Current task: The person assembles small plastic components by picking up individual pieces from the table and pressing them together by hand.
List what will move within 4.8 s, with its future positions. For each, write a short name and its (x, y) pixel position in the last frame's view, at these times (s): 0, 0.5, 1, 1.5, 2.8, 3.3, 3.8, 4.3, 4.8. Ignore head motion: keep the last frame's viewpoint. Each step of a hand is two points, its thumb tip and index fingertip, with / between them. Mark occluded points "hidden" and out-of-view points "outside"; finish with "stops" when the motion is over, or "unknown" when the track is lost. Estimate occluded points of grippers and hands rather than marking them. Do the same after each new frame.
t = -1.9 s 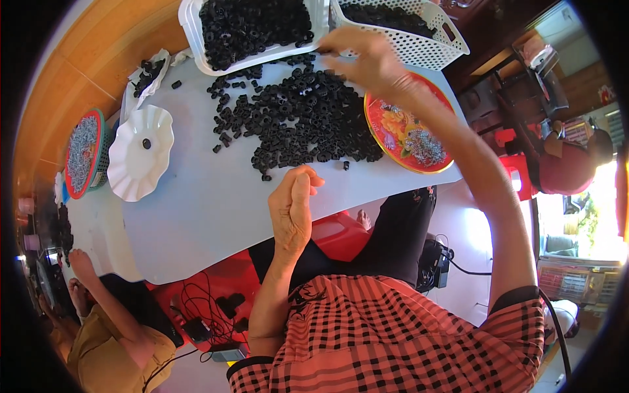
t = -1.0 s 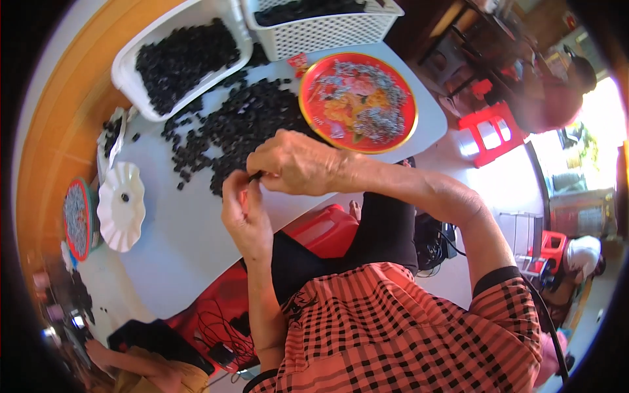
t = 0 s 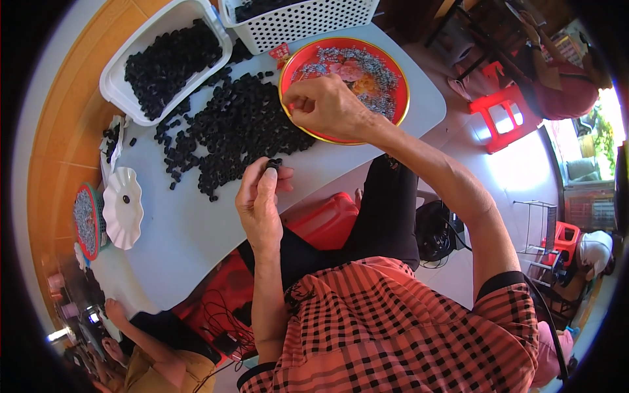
small black plastic ring piece: (273, 164) (259, 170) (242, 180) (245, 181) (249, 177) (252, 173) (262, 172) stops
left hand: (269, 170)/(271, 157) (254, 174)/(262, 162) (240, 186)/(246, 176) (245, 187)/(251, 177) (243, 181)/(251, 170) (249, 176)/(257, 168) (263, 174)/(267, 164) stops
right hand: (300, 111)/(295, 103) (264, 160)/(257, 157) (221, 156)/(216, 153) (215, 155)/(215, 152) (249, 166)/(247, 167) (257, 170)/(249, 160) (270, 167)/(263, 161) stops

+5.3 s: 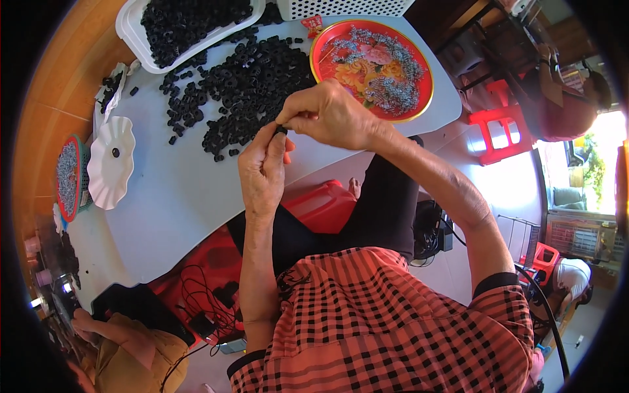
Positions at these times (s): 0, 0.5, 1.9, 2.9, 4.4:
left hand: (283, 134)/(287, 124) (284, 134)/(289, 125) (258, 132)/(277, 143) (265, 133)/(283, 132) (274, 134)/(271, 122)
right hand: (291, 120)/(282, 119) (291, 128)/(283, 126) (279, 145)/(269, 115) (244, 85)/(242, 76) (282, 129)/(273, 111)

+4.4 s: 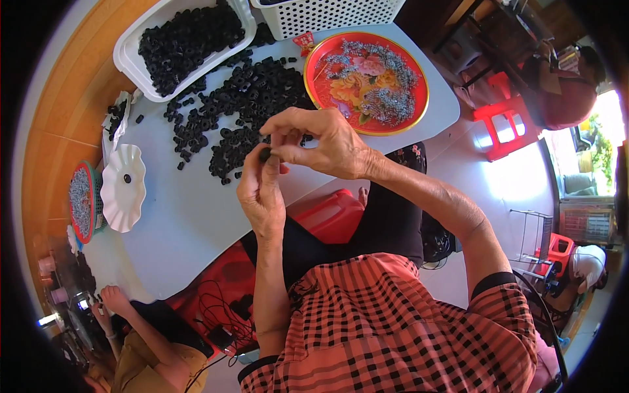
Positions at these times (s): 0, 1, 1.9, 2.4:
small black plastic ring piece: (264, 154) (281, 153) (285, 150) (293, 151)
left hand: (274, 156)/(271, 144) (285, 154)/(282, 143) (287, 152)/(290, 143) (294, 153)/(300, 143)
right hand: (281, 151)/(271, 135) (353, 79)/(347, 72) (335, 104)/(337, 103) (312, 112)/(307, 107)

